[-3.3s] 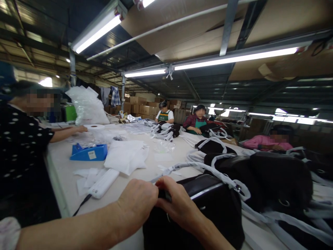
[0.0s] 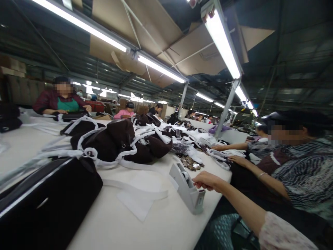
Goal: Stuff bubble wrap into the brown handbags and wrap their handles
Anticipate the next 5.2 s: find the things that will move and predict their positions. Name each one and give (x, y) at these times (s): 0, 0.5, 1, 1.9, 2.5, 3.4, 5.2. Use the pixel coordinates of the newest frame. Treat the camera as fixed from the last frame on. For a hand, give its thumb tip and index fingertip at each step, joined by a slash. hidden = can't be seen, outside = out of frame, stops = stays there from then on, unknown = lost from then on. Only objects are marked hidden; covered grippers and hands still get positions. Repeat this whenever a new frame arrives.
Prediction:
right hand: (190, 180)/(195, 185) (203, 204)/(205, 212) unknown

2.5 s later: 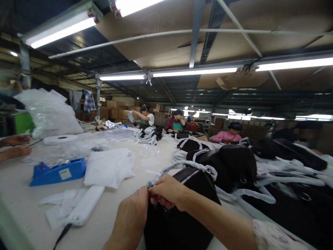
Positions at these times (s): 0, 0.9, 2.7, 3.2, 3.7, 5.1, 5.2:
dark brown handbag: (183, 208) (187, 223) hidden (190, 206) (193, 212) (189, 212) (190, 212)
left hand: (141, 196)/(146, 202) (146, 206)/(142, 205) unknown
right hand: (153, 195)/(154, 199) (146, 230)/(156, 216) (150, 197)/(138, 188) (151, 192)/(140, 200) (152, 198)/(159, 197) (149, 210)/(147, 207) (149, 209)/(146, 206)

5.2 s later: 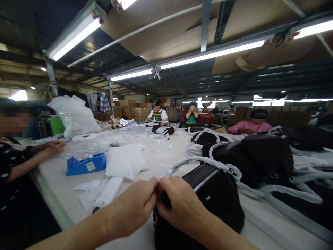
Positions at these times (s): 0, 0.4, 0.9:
dark brown handbag: (206, 205) (206, 201) (204, 197)
left hand: (152, 195)/(157, 201) (149, 206)/(153, 174) (148, 204)/(152, 174)
right hand: (163, 199)/(159, 197) (163, 206)/(153, 196) (162, 206)/(155, 197)

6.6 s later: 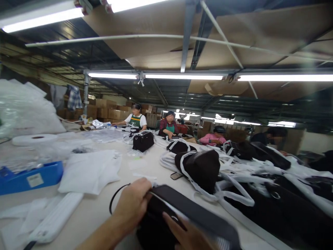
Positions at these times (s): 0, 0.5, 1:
dark brown handbag: (182, 219) (171, 227) (174, 216)
left hand: (148, 192)/(147, 196) (125, 176)/(116, 188) outside
right hand: (182, 241)/(163, 217) (181, 242)/(180, 246) (194, 192)/(186, 193)

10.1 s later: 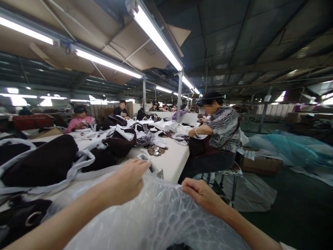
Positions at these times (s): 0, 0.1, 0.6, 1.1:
bubble wrap sheet: (135, 219) (131, 219) (125, 222) (117, 225)
left hand: (135, 181)/(147, 172) (153, 187)/(158, 184) unknown
right hand: (181, 187)/(186, 196) (181, 188)/(185, 198) (174, 244)/(175, 246) unknown

